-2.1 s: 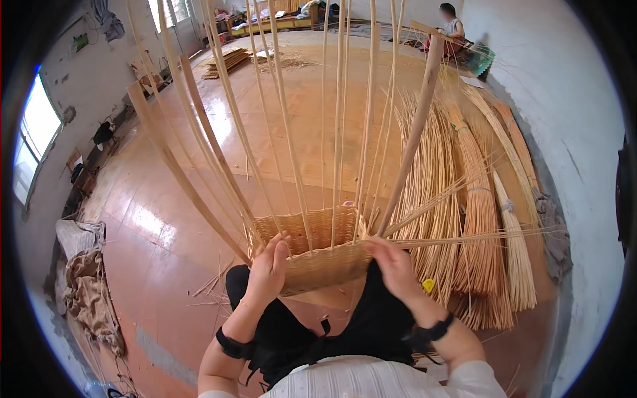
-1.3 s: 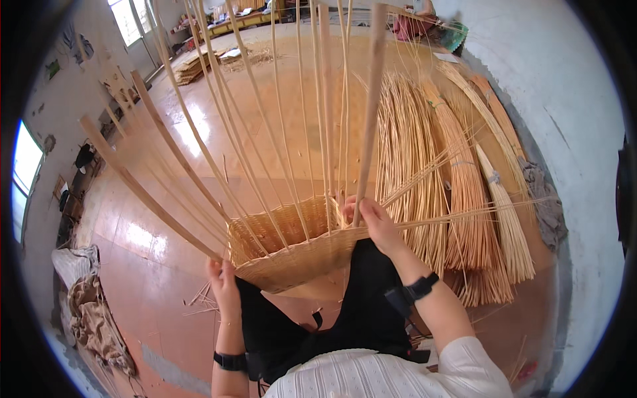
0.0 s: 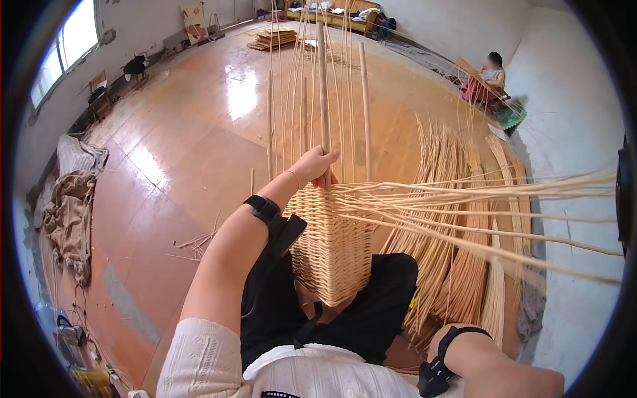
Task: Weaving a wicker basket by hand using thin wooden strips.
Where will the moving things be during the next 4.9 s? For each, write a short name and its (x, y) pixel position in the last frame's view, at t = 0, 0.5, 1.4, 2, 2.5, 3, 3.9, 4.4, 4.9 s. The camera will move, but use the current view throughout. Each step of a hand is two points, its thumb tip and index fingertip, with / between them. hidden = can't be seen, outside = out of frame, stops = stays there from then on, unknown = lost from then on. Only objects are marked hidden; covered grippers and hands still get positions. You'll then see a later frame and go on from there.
left hand: (337, 153)/(332, 165) (322, 170)/(320, 175) (377, 287)/(378, 289) (362, 250)/(363, 261) (306, 208)/(308, 212) (306, 205)/(302, 211) (341, 172)/(335, 187) (349, 185)/(341, 199) (297, 201)/(295, 199)

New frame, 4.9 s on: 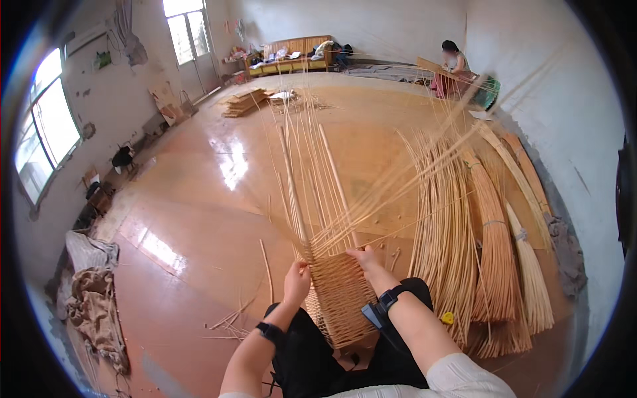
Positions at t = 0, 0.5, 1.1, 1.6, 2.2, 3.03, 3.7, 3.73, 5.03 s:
wicker basket with upright stakes: (336, 294) (309, 309) (340, 291) (343, 279) (347, 281) (359, 273) (371, 289) (374, 291) (358, 286)
thin wicker weaving strip: hidden (385, 226) (441, 257) (378, 267) (436, 266) (397, 275) hidden hidden (373, 287)
left hand: (307, 266)/(305, 264) (290, 291)/(278, 280) (329, 310)/(318, 299) (346, 283)/(350, 292) (346, 286)/(348, 284) (385, 290)/(379, 284) (334, 328)/(335, 318) (330, 330)/(331, 319) (329, 292)/(322, 296)
right hand: (347, 247)/(352, 249) (309, 267)/(327, 264) (374, 283)/(376, 278) (367, 268)/(372, 256) (398, 276)/(400, 271) (388, 279)/(387, 287) (339, 319)/(327, 325) (336, 322)/(324, 328) (388, 278)/(391, 267)

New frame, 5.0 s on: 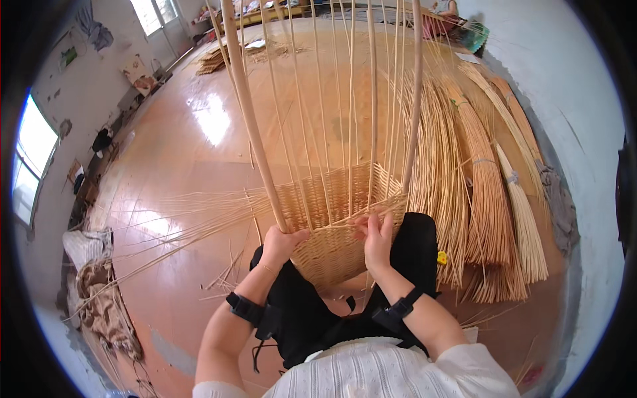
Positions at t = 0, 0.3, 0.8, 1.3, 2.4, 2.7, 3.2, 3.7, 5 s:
wicker basket with upright stakes: (336, 221) (339, 221) (322, 226) (324, 224) (310, 218) (315, 218) (308, 220) (314, 214) (335, 236)
thin wicker weaving strip: (353, 221) (364, 227) (415, 246) (425, 226) (426, 205) (417, 194) (438, 183) (444, 213) (378, 218)
left hand: (307, 230)/(299, 236) (301, 242)/(285, 250) (302, 253)/(297, 250) (312, 235)/(305, 237) (333, 221)/(333, 226) (339, 216)/(339, 227) (341, 216)/(336, 230) (366, 220)/(359, 210) (316, 247)/(312, 243)
right hand: (368, 209)/(371, 198) (366, 225)/(359, 226) (324, 196)/(327, 225) (346, 252)/(343, 240) (396, 214)/(394, 204) (402, 203)/(404, 198) (398, 195)/(413, 168) (390, 214)/(381, 214) (360, 225)/(358, 225)

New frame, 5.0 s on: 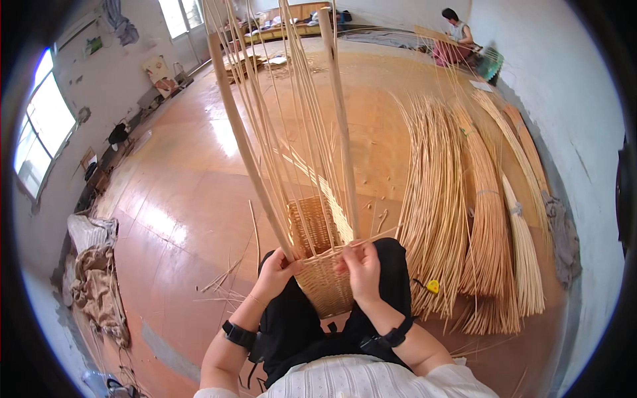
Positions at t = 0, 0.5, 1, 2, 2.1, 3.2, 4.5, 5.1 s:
wicker basket with upright stakes: (320, 254) (306, 257) (300, 253) (307, 240) (308, 240) (327, 228) (327, 223) (330, 221)
thin wicker weaving strip: (363, 242) (328, 228) (396, 216) (368, 228) (372, 229) hidden (361, 187) (396, 190)
left hand: (303, 262)/(299, 258) (297, 250)/(293, 251) (300, 248)/(293, 238) (319, 251)/(313, 239) (327, 255)/(321, 242) (318, 219)/(304, 217) (297, 224)/(297, 217) (298, 229)/(302, 218)
right hand: (345, 247)/(343, 246) (325, 223)/(339, 195) (352, 245)/(362, 226) (379, 224)/(361, 221) (386, 221)/(370, 224) (306, 236)/(309, 227) (309, 207)/(317, 204) (348, 202)/(352, 193)

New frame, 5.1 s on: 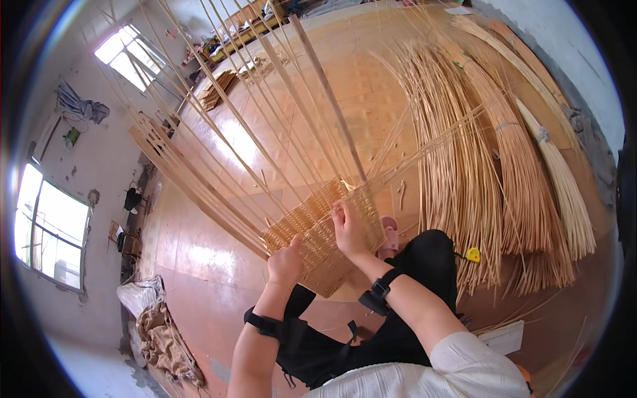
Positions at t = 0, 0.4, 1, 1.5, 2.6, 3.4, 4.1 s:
wicker basket with upright stakes: (323, 237) (319, 238) (315, 244) (328, 270) (325, 285) (310, 287) (297, 297)
left hand: (295, 254)/(297, 240) (316, 237)/(315, 233) (307, 240)/(310, 228) (284, 258)/(288, 252) (284, 228)/(291, 214) (261, 236)/(273, 229) (292, 289)/(304, 272)
right hand: (335, 210)/(336, 199) (331, 217)/(333, 209) (376, 209)/(382, 204) (326, 277)/(328, 260) (337, 253)/(330, 228) (292, 187)/(300, 175) (316, 314)/(320, 306)

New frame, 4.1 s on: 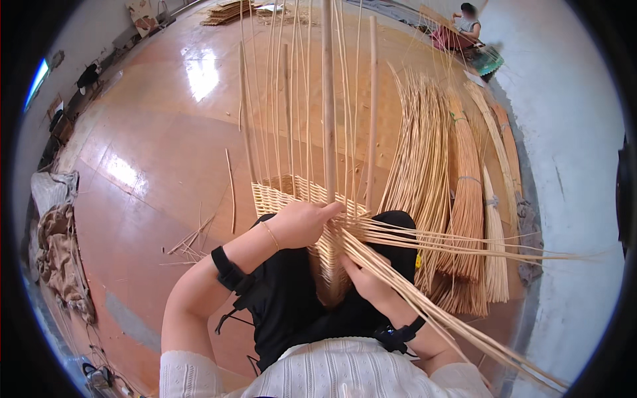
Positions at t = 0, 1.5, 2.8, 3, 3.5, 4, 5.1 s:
wicker basket with upright stakes: (318, 234) (321, 223) (308, 218) (306, 222) (300, 221) (278, 213) (288, 205)
thin wicker weaving strip: hidden hidden (392, 154) (368, 179) (374, 127) (377, 85) (354, 166)
left hand: (315, 223)/(336, 209) (322, 233)/(310, 202) (306, 231)/(285, 203) unknown
right hand: (341, 256)/(347, 249) (338, 204)/(336, 174) (328, 211)/(327, 201) (312, 213)/(310, 201) (335, 204)/(340, 189) (288, 202)/(303, 179) (334, 178)/(337, 168)

